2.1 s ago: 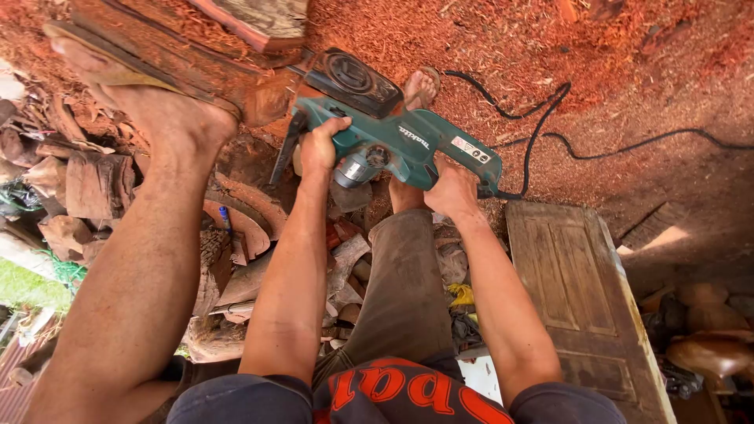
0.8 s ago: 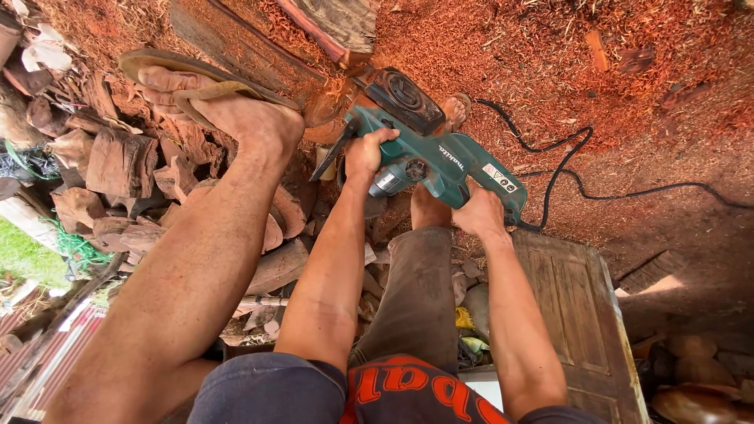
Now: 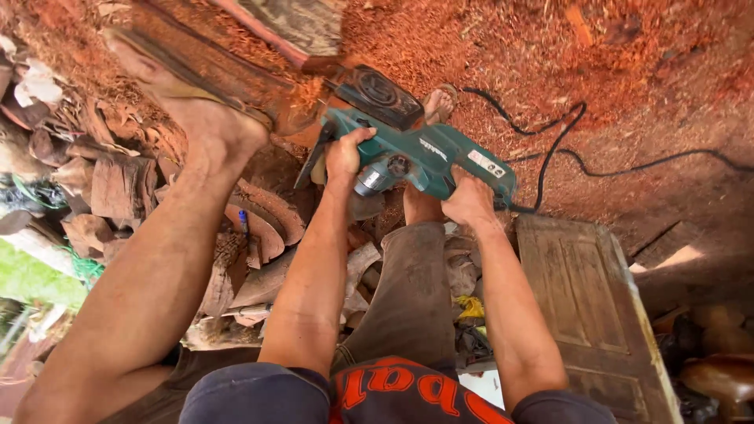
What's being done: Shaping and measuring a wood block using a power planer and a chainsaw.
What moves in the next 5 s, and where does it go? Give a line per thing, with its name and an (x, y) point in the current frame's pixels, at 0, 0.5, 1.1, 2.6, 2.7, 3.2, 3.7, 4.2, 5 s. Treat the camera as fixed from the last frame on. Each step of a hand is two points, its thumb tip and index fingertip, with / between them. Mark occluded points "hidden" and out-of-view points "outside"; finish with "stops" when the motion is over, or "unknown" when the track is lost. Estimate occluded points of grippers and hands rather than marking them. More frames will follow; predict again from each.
right hand: (449, 200)/(453, 165) (453, 191)/(451, 173) (450, 187)/(448, 166) (441, 165)/(440, 141) (439, 165)/(442, 142) (443, 170)/(442, 141) (444, 184)/(449, 157) (448, 181)/(445, 154) (442, 175)/(443, 150)

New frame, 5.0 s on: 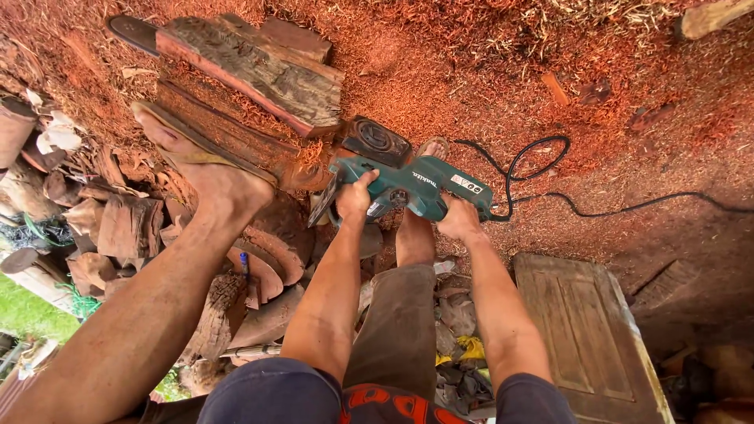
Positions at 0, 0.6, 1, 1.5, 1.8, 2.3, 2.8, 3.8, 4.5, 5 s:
teal Makita electric chainsaw: (394, 175) (393, 172) (396, 176) (398, 178) (398, 180) (389, 177) (387, 172) (393, 187) (425, 168) (356, 191)
left hand: (375, 171)/(364, 187) (376, 168)/(368, 187) (375, 169)/(367, 185) (377, 168)/(374, 183) (378, 172)/(372, 185) (370, 173)/(363, 181) (364, 167)/(362, 169) (370, 176)/(367, 187) (413, 195)/(397, 191) (159, 119)/(197, 115)
right hand: (439, 219)/(440, 196) (435, 212)/(434, 196) (439, 222)/(440, 198) (441, 231)/(443, 199) (442, 226)/(439, 201) (436, 224)/(437, 202) (440, 219)/(436, 196) (439, 239)/(444, 208) (479, 208)/(480, 186) (454, 220)/(466, 185)

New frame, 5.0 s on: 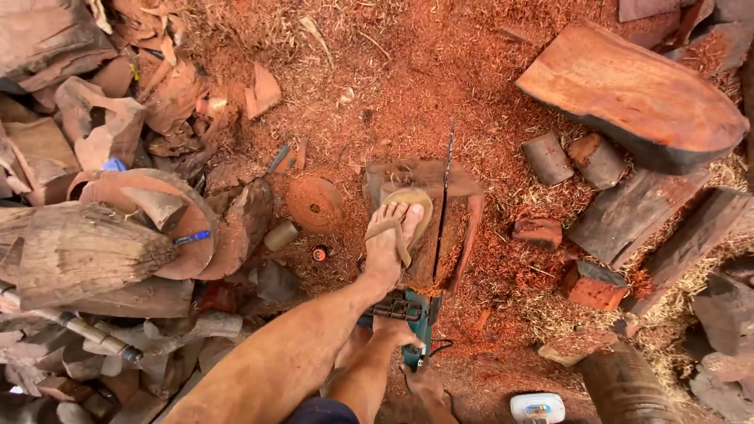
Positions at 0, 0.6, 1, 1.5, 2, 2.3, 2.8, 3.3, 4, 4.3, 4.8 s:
teal Makita electric chainsaw: (417, 324) (423, 308) (428, 317) (418, 316) (418, 314) (415, 316) (409, 318) (419, 362) (425, 373) (434, 371) (430, 389)
left hand: (422, 212)/(409, 204) (415, 216)/(407, 208) (406, 225)/(397, 209) (412, 318)/(395, 311) (413, 305)/(397, 295) (415, 304)/(399, 304) (403, 304)/(377, 298) (416, 343)/(393, 330) (415, 342)/(387, 339) (429, 345)/(400, 334) (423, 371)/(391, 359)
right hand: (414, 364)/(433, 346) (403, 353)/(430, 334) (404, 353)/(427, 339) (395, 352)/(414, 343) (415, 363)/(429, 351) (409, 368)/(419, 359) (411, 363)/(418, 358) (406, 407)/(421, 390) (395, 420)/(410, 406) (410, 408)/(423, 396) outside

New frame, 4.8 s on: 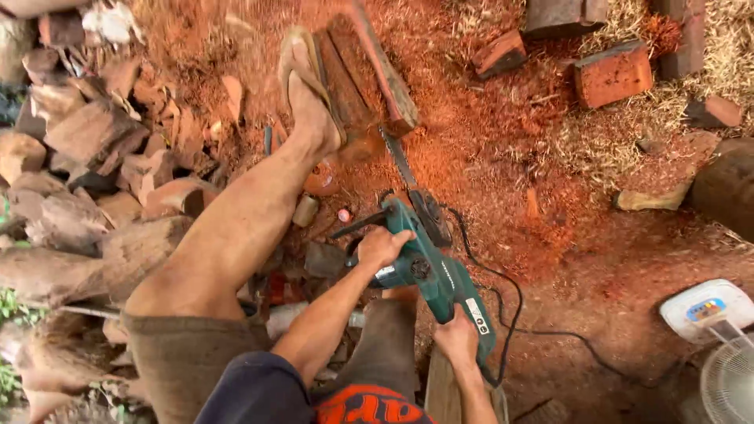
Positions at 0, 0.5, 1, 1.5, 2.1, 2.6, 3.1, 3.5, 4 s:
teal Makita electric chainsaw: (425, 252) (412, 297) (416, 301) (437, 379) (560, 402) (510, 266) (489, 216) (488, 229) (488, 229)
large reddish wood block with holes: (362, 85) (362, 85) (362, 85) (362, 85) (362, 85) (362, 85) (362, 85) (436, 87) (419, 144)
left hand: (412, 238)/(388, 248) (398, 276)/(382, 286) (407, 279)/(396, 276) (430, 357)/(397, 330) outside/(516, 415) (520, 294)/(499, 278) (487, 231)/(475, 227) (394, 91)/(382, 111) (380, 176)/(385, 181)
right hand: (436, 322)/(451, 315) (413, 399)/(445, 384) (425, 401)/(452, 387) outside outside (457, 306)/(466, 308) (488, 242)/(490, 243) (496, 37)/(509, 43) (458, 163)/(484, 138)

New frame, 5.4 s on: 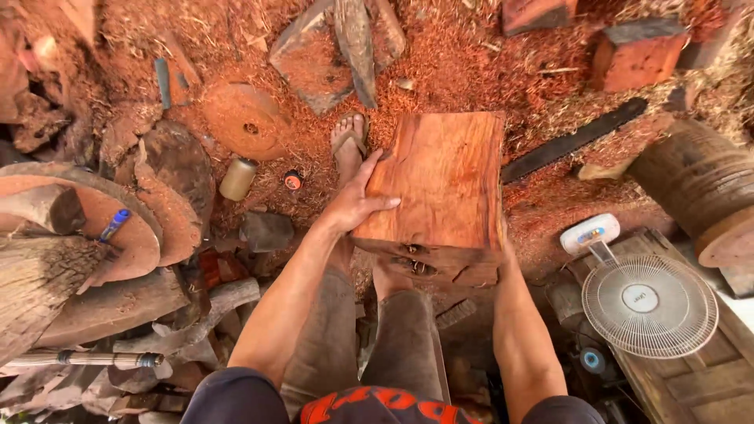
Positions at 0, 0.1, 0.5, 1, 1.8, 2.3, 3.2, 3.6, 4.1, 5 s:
large reddish wood block with holes: (436, 194) (441, 191) (351, 172) (289, 133) (269, 121) (299, 114) (361, 82) (411, 91) (394, 92) (348, 86)
narrow gray wood wedge: (356, 45) (356, 45) (356, 45) (356, 45) (430, 33) (544, 6) stops
left hand: (400, 202)/(381, 150) (402, 204)/(374, 148) (291, 199)/(257, 147) (206, 134)/(188, 100) (183, 97)/(192, 81) (209, 111)/(191, 96) (323, 131)/(308, 102) (372, 120)/(328, 74) (326, 117)/(291, 78) (315, 128)/(267, 95)
right hand: (495, 203)/(489, 190) (494, 198)/(484, 187) (443, 177)/(416, 183) (363, 123)/(362, 114) (415, 86)/(425, 73) (368, 91)/(386, 110) (438, 39)/(436, 37) (509, 80)/(477, 63) (462, 104)/(459, 80) (470, 185)/(463, 172)

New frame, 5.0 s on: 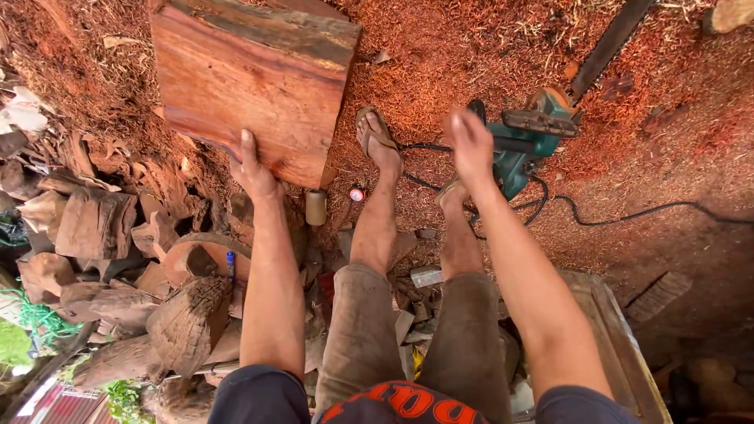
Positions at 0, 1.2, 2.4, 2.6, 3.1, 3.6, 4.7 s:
teal Makita electric chainsaw: (530, 135) (530, 135) (511, 204) (483, 193) (469, 159) (460, 140) (455, 154)
large reddish wood block with holes: (253, 88) (257, 104) stops
left hand: (247, 136)/(228, 129) (534, 184)/(508, 152) (524, 255)/(503, 248) (460, 231)/(451, 229) (432, 190)/(423, 193) (427, 172)/(406, 175) (419, 178)/(403, 181)
right hand: (454, 117)/(452, 107) (456, 324)/(487, 298) (551, 286)/(574, 246) (530, 270)/(554, 223) (507, 238)/(534, 190) (498, 216)/(512, 182) (495, 219)/(505, 196)

